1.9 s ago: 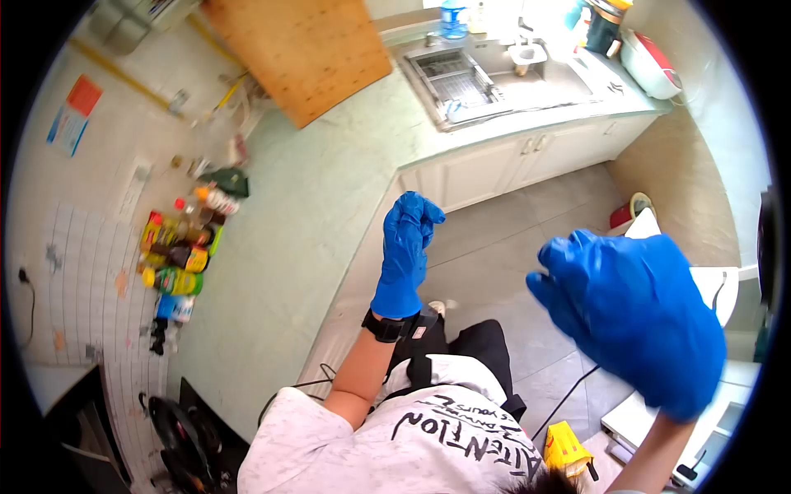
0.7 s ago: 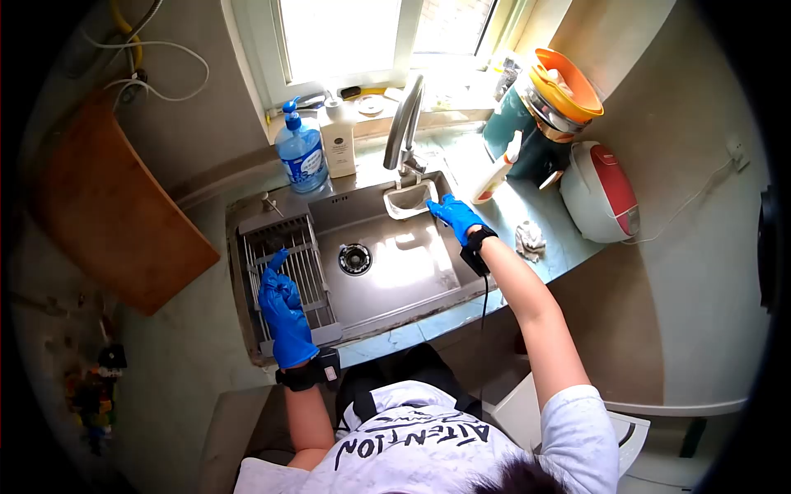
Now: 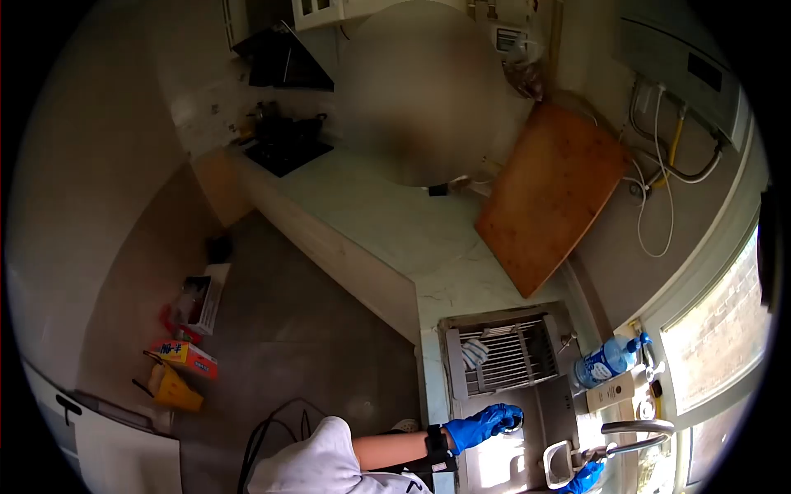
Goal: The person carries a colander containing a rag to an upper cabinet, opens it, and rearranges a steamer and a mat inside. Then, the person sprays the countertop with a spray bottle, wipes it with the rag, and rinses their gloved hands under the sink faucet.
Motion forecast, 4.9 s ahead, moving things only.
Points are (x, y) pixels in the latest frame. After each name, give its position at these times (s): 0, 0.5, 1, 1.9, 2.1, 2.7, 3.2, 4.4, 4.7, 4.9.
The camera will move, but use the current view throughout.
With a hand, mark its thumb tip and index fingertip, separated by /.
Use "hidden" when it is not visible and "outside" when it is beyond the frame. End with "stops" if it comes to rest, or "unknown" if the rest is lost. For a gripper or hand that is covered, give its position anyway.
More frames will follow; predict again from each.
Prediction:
left hand: (506, 421)/(522, 410) (511, 407)/(521, 406) (528, 436)/(535, 430) (557, 440)/(559, 445) (562, 424)/(554, 438) (545, 424)/(544, 435) (553, 435)/(554, 438) (541, 451)/(546, 451) (531, 450)/(535, 445) (509, 453)/(508, 451)
right hand: (595, 455)/(595, 449) (553, 444)/(555, 436) (551, 427)/(545, 424) (545, 493)/outside (544, 491)/(538, 490) (589, 472)/(588, 475) (580, 462)/(586, 470) (522, 480)/(521, 477) (522, 482)/(520, 477) (494, 484)/(495, 479)

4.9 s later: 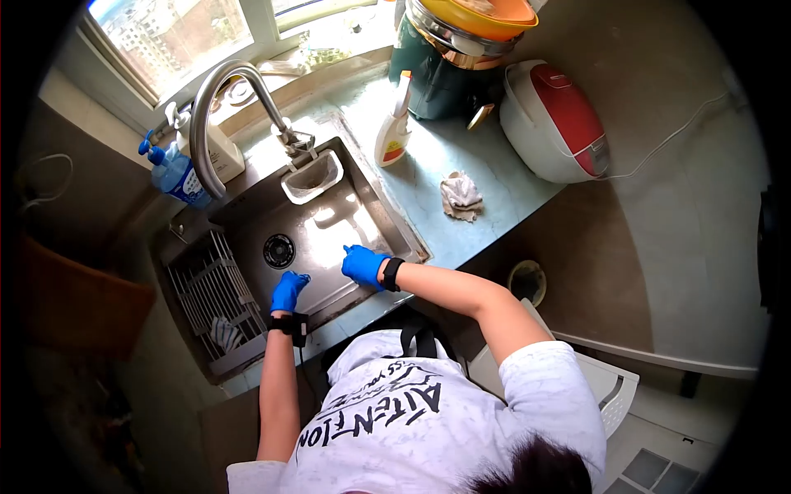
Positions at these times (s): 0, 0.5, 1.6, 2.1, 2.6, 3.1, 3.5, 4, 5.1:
left hand: (300, 266)/(300, 263) (288, 256)/(292, 260) (282, 250)/(292, 238) (236, 246)/(268, 218) (268, 246)/(277, 235) (280, 238)/(289, 233) (265, 223)/(284, 227) (298, 245)/(296, 238) (303, 257)/(301, 246)
right hand: (337, 277)/(332, 276) (329, 263)/(319, 265) (286, 260)/(280, 248) (301, 225)/(293, 220) (286, 277)/(277, 265) (286, 261)/(279, 250) (284, 269)/(278, 259) (285, 280)/(282, 275) (276, 286)/(272, 276)

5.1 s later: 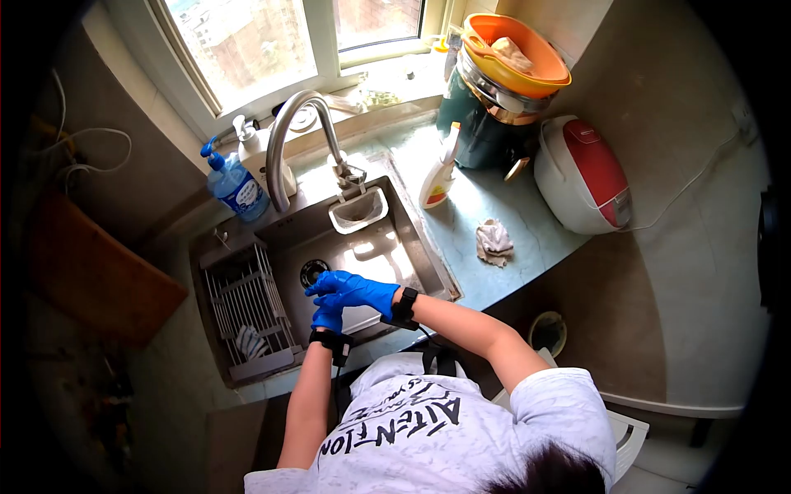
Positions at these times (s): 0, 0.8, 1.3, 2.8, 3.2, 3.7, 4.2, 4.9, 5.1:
stack of orange colander, yellow basin and steel steamer with cloth: (513, 62) (513, 62) (513, 62) (513, 62) (513, 62) (513, 62) (523, 109) (506, 181) (510, 180)
left hand: (342, 282)/(340, 272) (350, 278)/(338, 271) (364, 303)/(353, 293) (388, 344)/(373, 331) (489, 234)/(477, 221) (509, 162)/(501, 151) (502, 140)/(503, 131) (523, 289)/(496, 271) (549, 274)/(515, 265)
right hand: (318, 301)/(316, 291) (372, 275)/(375, 263) (372, 289)/(370, 277) (571, 173)/(555, 172) (569, 86)/(546, 96) (561, 82)/(542, 86) (607, 129)/(587, 127) (575, 95)/(549, 106) (542, 104)/(515, 100)

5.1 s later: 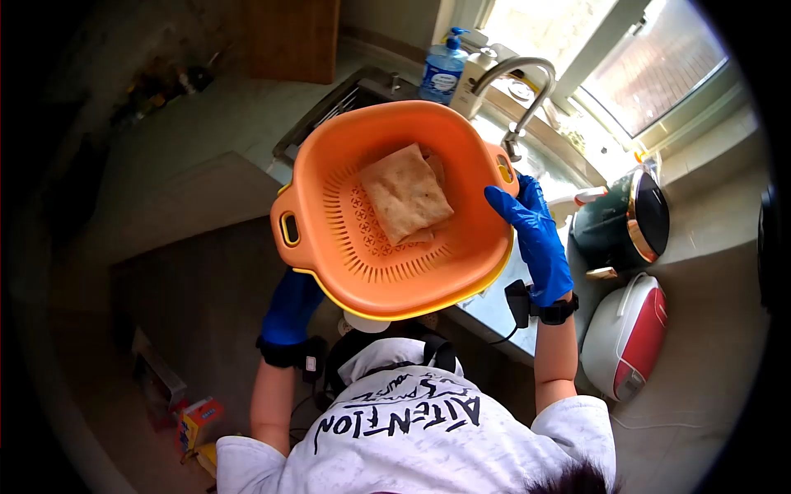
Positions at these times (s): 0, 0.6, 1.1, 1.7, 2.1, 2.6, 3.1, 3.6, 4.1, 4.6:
stack of orange colander, yellow basin and steel steamer with cloth: (400, 211) (386, 211) (392, 208) (454, 181) (461, 174) (435, 165) (350, 174) (150, 233) (101, 246) (73, 234)
left hand: (303, 257)/(314, 235) (325, 277)/(318, 256) (338, 268)/(329, 244) (400, 226)/(389, 206) (405, 225)/(396, 205) (373, 229)/(372, 208) (316, 257)/(310, 240) (161, 296)/(163, 279) (101, 281)/(104, 277) (74, 300)/(77, 298)
right hand: (495, 190)/(500, 176) (451, 170)/(442, 147) (397, 205)/(382, 193) (415, 183)/(412, 179) (421, 174)/(419, 170) (544, 84)/(540, 82) (475, 166)/(479, 163) (256, 171)/(256, 166) (110, 229)/(111, 234) (75, 222)/(76, 226)

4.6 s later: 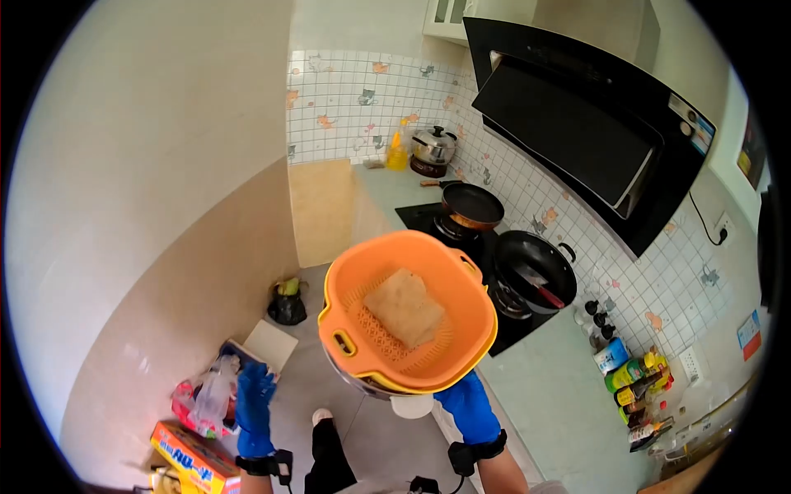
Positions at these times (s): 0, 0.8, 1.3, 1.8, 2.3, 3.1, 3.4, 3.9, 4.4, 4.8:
stack of orange colander, yellow basin and steel steamer with cloth: (409, 314) (419, 136) (420, 126) (417, 126) (409, 129) (403, 58) (394, 33) (424, 20) (441, 24) (435, 25)
white cabinet door with glass panes: (447, 17) (447, 17) (445, 9) (433, 12) (395, 7) (393, 14) stops
left hand: (245, 373)/(253, 357) (399, 41)/(406, 41) (456, 13)/(461, 12) (426, 6)/(430, 7) (372, 9)/(374, 4) (365, 45)/(366, 34) (388, 49)/(377, 28) (420, 32)/(409, 17) (440, 36)/(433, 20) (448, 37)/(436, 18)
right hand: (464, 367)/(445, 356) (434, 152)/(430, 152) (419, 141)/(419, 141) (416, 139)/(415, 139) (413, 142)/(411, 142) (415, 57)/(418, 59) (414, 31)/(417, 34) (440, 20)/(442, 20) (420, 34)/(437, 30) (432, 37)/(439, 29)

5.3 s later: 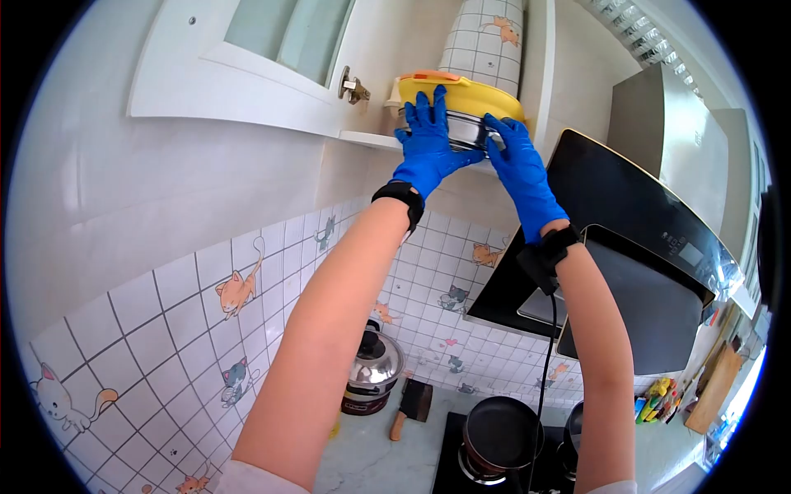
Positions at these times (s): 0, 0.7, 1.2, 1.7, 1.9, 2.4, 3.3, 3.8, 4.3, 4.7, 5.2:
stack of orange colander, yellow basin and steel steamer with cloth: (460, 112) (458, 116) (457, 115) (453, 111) (447, 108) (465, 100) (482, 103) (472, 104) (480, 108) (473, 113) (466, 119)
rolled white grid-pattern mat with cat prints: (484, 44) (484, 44) (484, 44) (484, 44) (484, 44) (484, 44) outside (465, 29) (469, 13) (503, 35) (528, 40)
left hand: (480, 156)/(438, 87) (467, 148)/(431, 90) (453, 140)/(429, 96) (442, 135)/(424, 97) (410, 111)/(385, 102) (405, 93)/(411, 115) (444, 80)/(436, 90) (450, 106)/(444, 88) (476, 116)/(455, 89) (443, 93)/(436, 100) (434, 107)/(407, 113)
right hand: (488, 139)/(490, 117) (480, 132)/(478, 118) (486, 120)/(482, 117) (480, 134)/(478, 121) (481, 119)/(475, 116) (502, 120)/(497, 102) (520, 21)/outside outside unknown

